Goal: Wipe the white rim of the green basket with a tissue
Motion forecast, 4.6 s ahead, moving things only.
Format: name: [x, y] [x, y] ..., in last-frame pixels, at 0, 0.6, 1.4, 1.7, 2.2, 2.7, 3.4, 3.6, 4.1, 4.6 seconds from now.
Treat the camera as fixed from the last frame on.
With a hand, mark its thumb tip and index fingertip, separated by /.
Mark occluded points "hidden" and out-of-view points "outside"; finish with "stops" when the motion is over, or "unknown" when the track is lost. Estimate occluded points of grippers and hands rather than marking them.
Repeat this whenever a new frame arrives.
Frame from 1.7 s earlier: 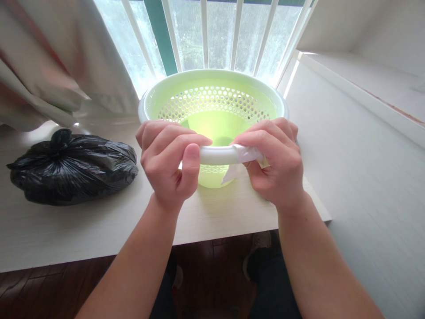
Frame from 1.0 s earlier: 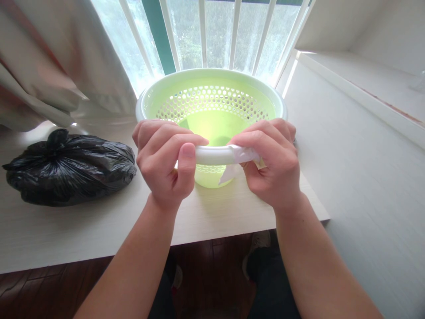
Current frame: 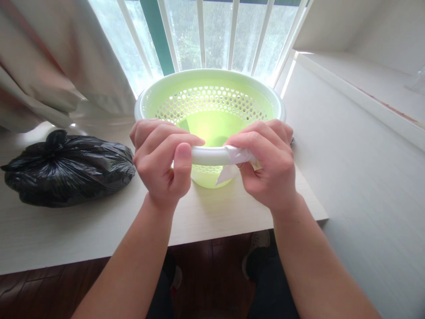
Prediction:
left hand: [184, 147]/[203, 149] [183, 146]/[202, 150] [176, 144]/[196, 150] [180, 145]/[198, 150] [179, 149]/[198, 150] [180, 147]/[199, 151] [180, 149]/[199, 151] [180, 147]/[199, 151] stops

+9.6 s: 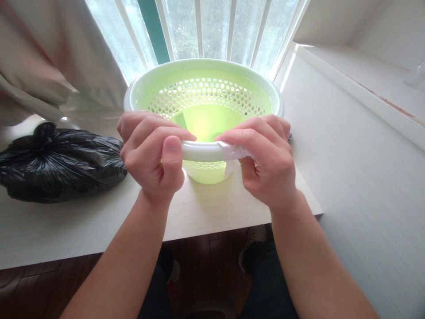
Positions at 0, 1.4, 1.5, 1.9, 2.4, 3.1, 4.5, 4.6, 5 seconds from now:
green plastic basket with white rim: [205, 114] [213, 111] stops
white tissue: [232, 152] [219, 151] [218, 150] [218, 149] [226, 150] [232, 151] [236, 148] stops
left hand: [172, 140]/[195, 146] [178, 124]/[215, 114] [195, 130]/[224, 123] [195, 134]/[218, 132] [191, 138]/[213, 135] [195, 138]/[214, 135] [223, 147]/[214, 133] [224, 147]/[214, 133] [213, 143]/[215, 133]
right hand: [245, 143]/[220, 144] [230, 150]/[210, 139] [227, 148]/[209, 138] [228, 147]/[209, 138] [235, 145]/[219, 138] [236, 144]/[223, 138] [243, 140]/[219, 141] stops

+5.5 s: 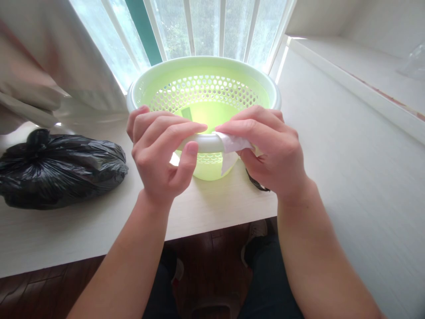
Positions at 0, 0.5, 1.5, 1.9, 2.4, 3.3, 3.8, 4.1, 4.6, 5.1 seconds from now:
left hand: [194, 143]/[206, 132] [194, 147]/[206, 132] [187, 141]/[204, 132] [186, 141]/[203, 132] [185, 141]/[203, 132] [187, 142]/[203, 133] [188, 142]/[203, 134] [187, 143]/[203, 134] [189, 142]/[204, 135] [192, 141]/[204, 135]
right hand: [241, 137]/[216, 134] [239, 139]/[219, 135] [240, 136]/[223, 136] [239, 137]/[221, 136] [240, 136]/[221, 137] [237, 136]/[218, 137] [237, 137]/[219, 136] [238, 137]/[218, 136] [239, 138]/[220, 137] [240, 138]/[226, 135]

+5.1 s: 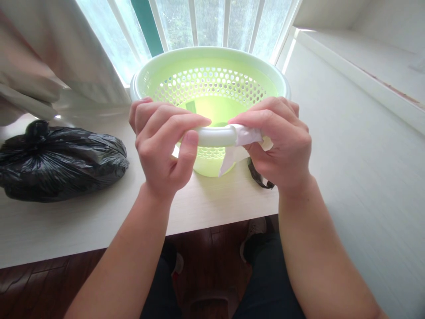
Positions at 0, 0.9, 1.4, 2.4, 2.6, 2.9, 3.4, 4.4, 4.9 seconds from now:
right hand: [245, 132]/[232, 129] [248, 131]/[234, 128] [253, 132]/[235, 129] stops

